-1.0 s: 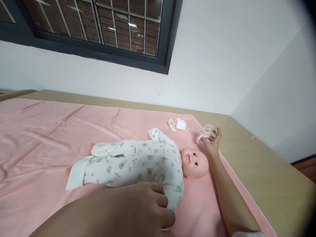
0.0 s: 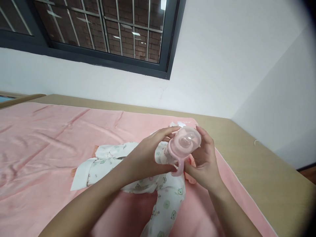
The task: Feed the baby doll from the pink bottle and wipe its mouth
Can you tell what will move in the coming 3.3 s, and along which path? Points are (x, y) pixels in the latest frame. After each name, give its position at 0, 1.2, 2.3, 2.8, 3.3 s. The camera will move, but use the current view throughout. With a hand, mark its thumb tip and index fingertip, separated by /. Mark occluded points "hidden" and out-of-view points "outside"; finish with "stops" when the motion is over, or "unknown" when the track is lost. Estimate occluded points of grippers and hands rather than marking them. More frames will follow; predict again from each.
pink baby bottle: (177, 149) (168, 155) (127, 127) (126, 131) (126, 132)
clear bottle cap: (188, 140) (186, 153) (202, 145) stops
left hand: (176, 168)/(180, 129) (156, 157)/(176, 144) (131, 131)/(129, 120) (129, 134)/(126, 126) (129, 136)/(125, 125)
right hand: (178, 163)/(196, 128) (176, 165)/(181, 142) (198, 141)/(206, 138) (203, 140)/(209, 138) (206, 139)/(209, 140)

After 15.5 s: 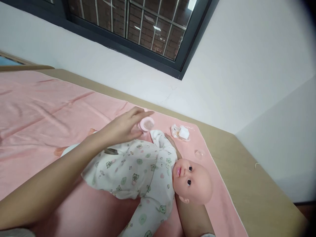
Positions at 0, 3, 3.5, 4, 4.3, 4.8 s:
pink baby bottle: (143, 126) (122, 121) stops
baby doll in white printed onesie: (139, 169) (140, 175) (140, 174) (143, 174) (142, 174) (147, 177)
left hand: (143, 130)/(152, 115) (210, 163)/(207, 174) (209, 160)/(205, 176) (209, 167)/(199, 173) (208, 166)/(198, 174) (199, 142)/(195, 141)
right hand: (185, 201)/(180, 195) (175, 176)/(176, 170) (178, 181)/(186, 174) (202, 135)/(194, 130) (204, 135)/(198, 131) (190, 138)/(187, 137)

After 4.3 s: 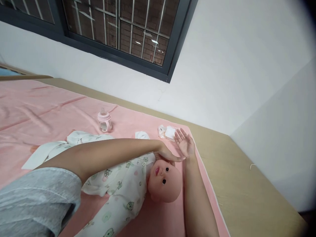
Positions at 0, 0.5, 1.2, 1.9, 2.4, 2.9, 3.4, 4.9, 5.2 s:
baby doll in white printed onesie: (120, 174) (111, 155) stops
white wipe: (170, 132) (170, 132) (172, 144) (130, 155) (149, 172) (152, 176) (152, 175) (155, 165) (155, 166)
left hand: (186, 164)/(179, 173) (165, 135)/(170, 137) (153, 145)/(158, 133) (135, 152)/(130, 152) (148, 172)/(151, 174) (151, 174)/(154, 178) (151, 172)/(154, 176) (145, 163)/(158, 168) (144, 162)/(158, 168)
right hand: (187, 134)/(182, 130) (175, 138)/(172, 137) (175, 131)/(177, 143) (162, 135)/(157, 147) (171, 135)/(169, 141) (167, 141)/(166, 145) stops

